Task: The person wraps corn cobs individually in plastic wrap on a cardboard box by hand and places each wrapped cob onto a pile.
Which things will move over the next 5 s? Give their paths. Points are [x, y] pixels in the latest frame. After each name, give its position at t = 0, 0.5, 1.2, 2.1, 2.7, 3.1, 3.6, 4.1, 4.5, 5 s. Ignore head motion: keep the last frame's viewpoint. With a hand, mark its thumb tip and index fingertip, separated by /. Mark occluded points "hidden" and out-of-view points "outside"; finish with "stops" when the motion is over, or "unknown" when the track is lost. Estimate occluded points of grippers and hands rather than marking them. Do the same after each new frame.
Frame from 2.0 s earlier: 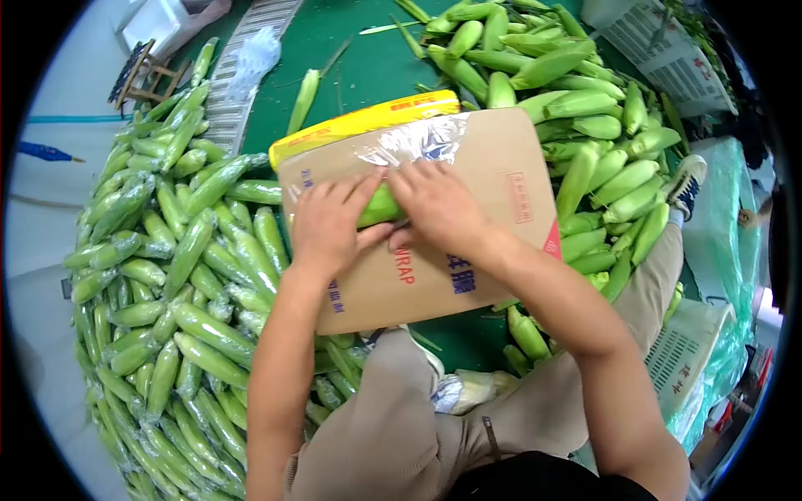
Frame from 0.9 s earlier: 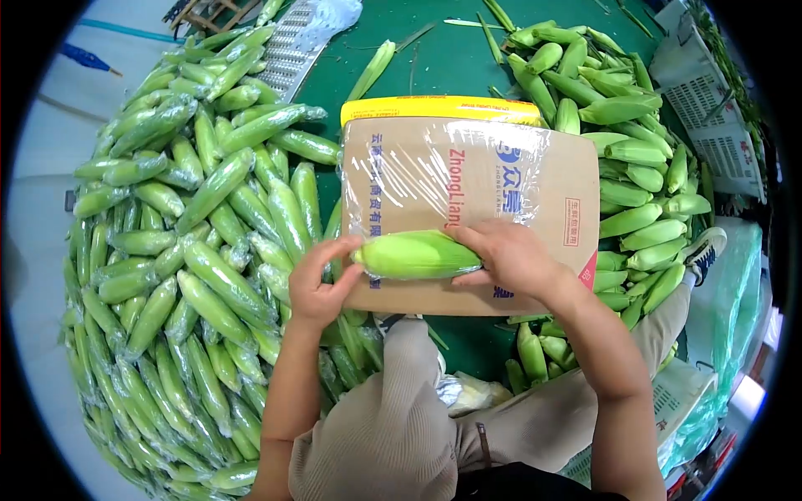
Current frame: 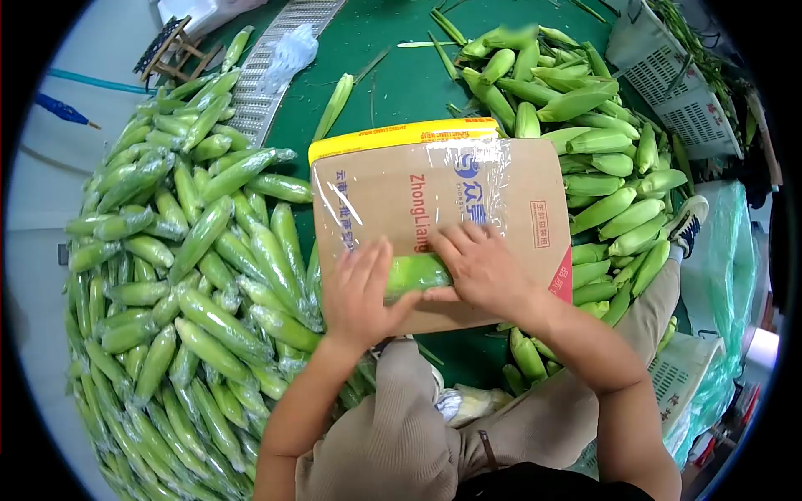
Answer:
green corn cob: [411, 274] [391, 196] [469, 373] [349, 231] hidden hidden hidden hidden hidden hidden
green corn cob: hidden hidden hidden hidden hidden [576, 257] [648, 241] [411, 197] [426, 196] [399, 196]
left hand: [405, 279]/[390, 250] [384, 230]/[400, 184] [437, 409]/[454, 380] [368, 298]/[350, 254] [411, 295]/[405, 256] [411, 292]/[391, 252] [413, 294]/[402, 259] [430, 234]/[425, 186] [437, 220]/[444, 174] [382, 258]/[364, 209]
right hand: [426, 291]/[433, 232] [409, 235]/[421, 194] [392, 254]/[374, 199] [367, 341]/[374, 279] [590, 263]/[585, 245] [566, 274]/[574, 241] [674, 277]/[688, 240] [464, 219]/[449, 187] [511, 267]/[495, 245] [435, 224]/[433, 174]

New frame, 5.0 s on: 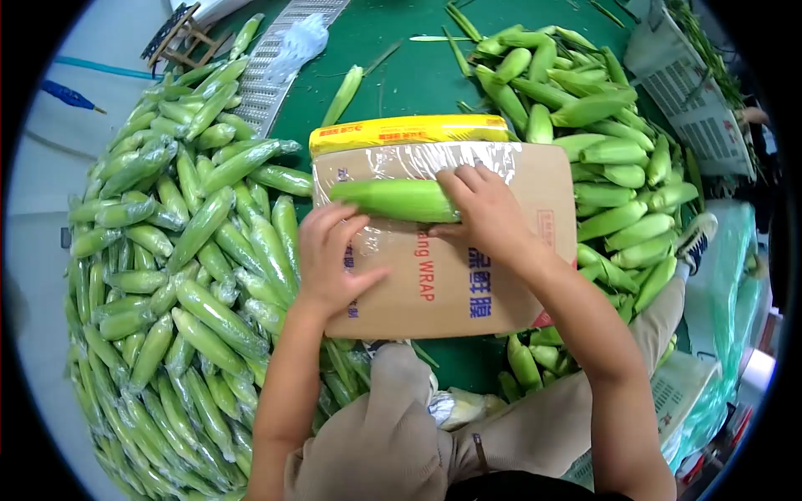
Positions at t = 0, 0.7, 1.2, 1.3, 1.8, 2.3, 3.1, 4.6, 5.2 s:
green corn cob: [401, 199] [429, 267] [414, 183] [421, 222] [456, 314] [456, 397] [245, 240] hidden hidden
left hand: [380, 262]/[363, 212] [418, 283]/[406, 256] [408, 219]/[419, 170] [422, 231]/[418, 198] [441, 338]/[442, 296] [420, 411]/[437, 375] [304, 296]/[303, 265] [415, 228]/[421, 185] [417, 233]/[427, 191]
right hand: [437, 230]/[438, 178] [442, 298]/[439, 237] [422, 216]/[426, 173] [424, 262]/[424, 219] [412, 267]/[388, 210] [452, 429]/[449, 389] [341, 300]/[348, 202] [452, 233]/[441, 179] [496, 195]/[491, 171]

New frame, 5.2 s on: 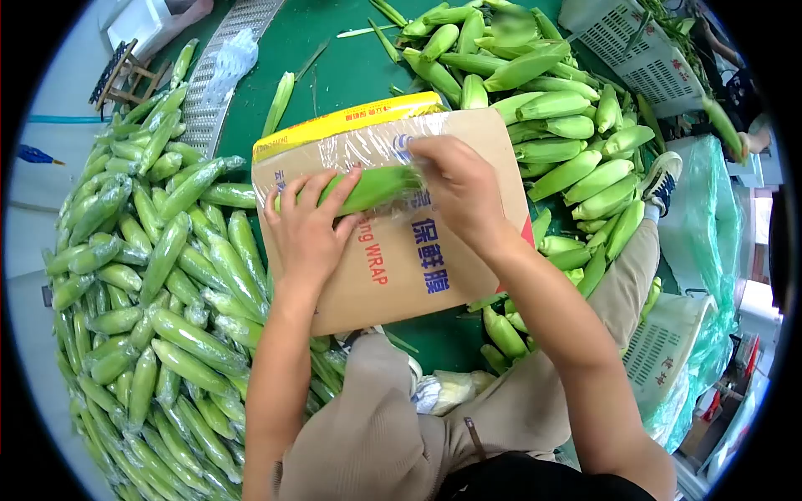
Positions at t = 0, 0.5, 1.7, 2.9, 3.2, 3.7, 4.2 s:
green corn cob: [353, 192] [333, 196] [328, 174] [420, 373] [294, 345] hidden hidden
green corn cob: hidden hidden [550, 209] [550, 209] [550, 209] [550, 209] [573, 165]
left hand: [356, 218]/[355, 175] [338, 234]/[310, 187] [343, 203]/[343, 155] [393, 396]/[414, 357] [231, 346]/[219, 304] [60, 252]/[67, 234] [357, 284]/[338, 243]
right hand: [422, 164]/[411, 141] [375, 225]/[375, 171] [356, 211]/[362, 162] [463, 393]/[459, 363] [364, 378]/[351, 326] [550, 195]/[567, 174] [568, 204]/[588, 182]

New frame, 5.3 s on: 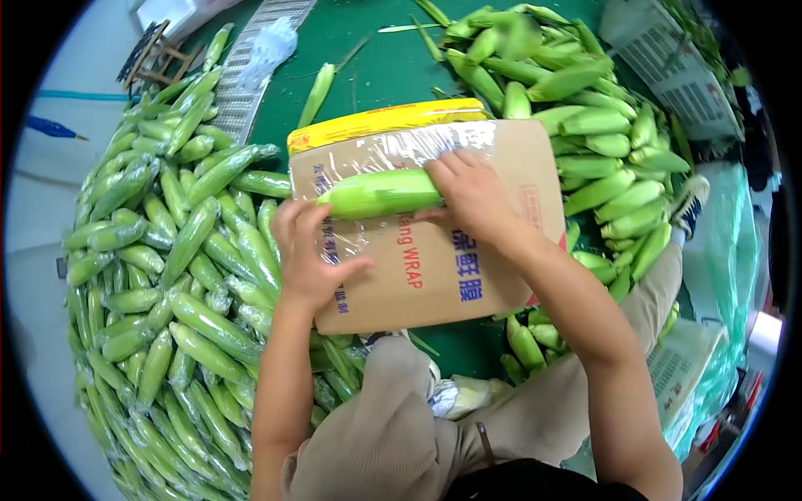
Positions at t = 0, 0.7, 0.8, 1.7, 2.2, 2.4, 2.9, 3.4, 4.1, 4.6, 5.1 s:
green corn cob: [391, 194] [389, 233] [361, 193] [447, 369] [382, 342] [206, 306] hidden hidden hidden hidden hidden
green corn cob: hidden hidden hidden hidden hidden hidden hidden [559, 186] [420, 184] [402, 188] [380, 194]
left hand: [365, 240]/[338, 193] [371, 228]/[351, 188] [336, 136]/[317, 109] [418, 406]/[435, 369] [310, 347]/[295, 307] [198, 337]/[175, 264] [346, 263]/[332, 226] [413, 311]/[405, 269] [398, 209]/[397, 165] [397, 213]/[395, 160] [293, 247]/[293, 243]
right hand: [421, 217]/[430, 171] [399, 248]/[399, 170] [385, 227]/[380, 152] [390, 281]/[362, 237] [479, 320]/[459, 321] [281, 308]/[294, 263] [580, 248]/[598, 251] [551, 222]/[572, 164] [507, 242]/[500, 230] [407, 210]/[427, 169] [427, 219]/[411, 179]

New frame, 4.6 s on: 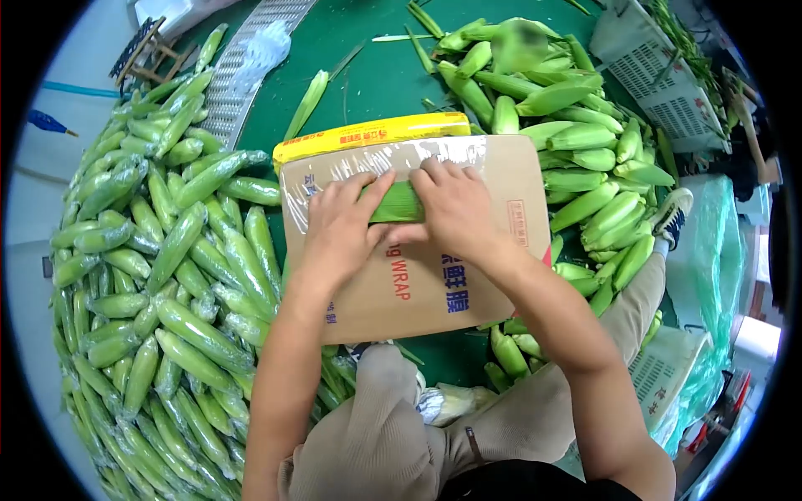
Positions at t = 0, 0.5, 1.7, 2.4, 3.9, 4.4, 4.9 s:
green corn cob: [393, 202] [371, 207] [396, 266] [431, 390] hidden hidden hidden
left hand: [387, 226]/[387, 174] [284, 257]/[283, 253] [369, 297]/[375, 250] [422, 412]/[424, 369] [410, 316]/[405, 280] [364, 289]/[339, 253] [357, 285]/[323, 248]
right hand: [398, 224]/[418, 183] [417, 232]/[403, 192] [362, 237]/[338, 198] [448, 413]/[445, 384] [520, 270]/[556, 262] [542, 264]/[569, 259] [399, 228]/[369, 184]

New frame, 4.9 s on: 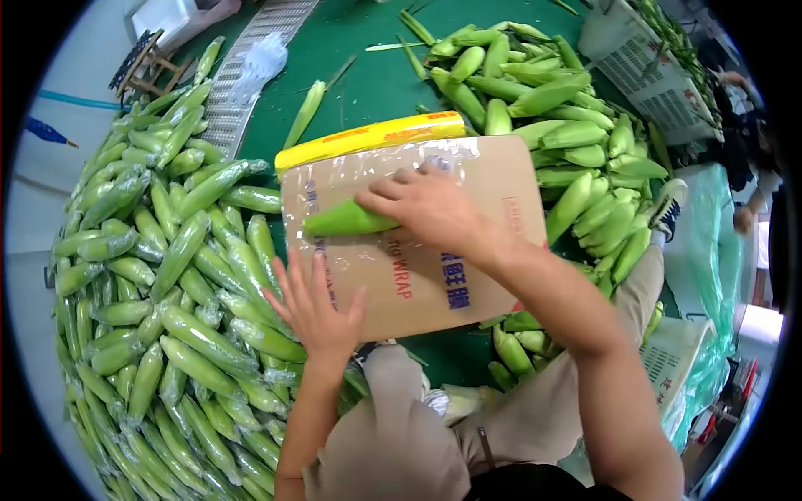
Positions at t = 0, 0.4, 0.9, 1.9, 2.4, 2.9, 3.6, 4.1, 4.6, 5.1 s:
green corn cob: [366, 217] [397, 199] [398, 203] [367, 189] [411, 254] [436, 391] [61, 251] hidden hidden hidden
green corn cob: hidden hidden hidden hidden hidden hidden hidden [572, 254] [394, 214] [397, 210]
left hand: [359, 284]/[326, 248] [402, 224]/[388, 177] [412, 229]/[397, 181] [349, 136]/[333, 114] [396, 267]/[396, 234] [420, 414]/[438, 380] [50, 251]/[64, 222] [389, 298]/[378, 258] [373, 246]/[346, 202] [371, 239]/[370, 191]
right hand: [398, 227]/[367, 185] [497, 254]/[481, 219] [439, 199]/[442, 180] [399, 228]/[396, 173] [377, 224]/[354, 186] [444, 392]/[426, 332] [458, 295]/[481, 241] [551, 256]/[590, 252] [368, 236]/[341, 208] [486, 248]/[482, 239]

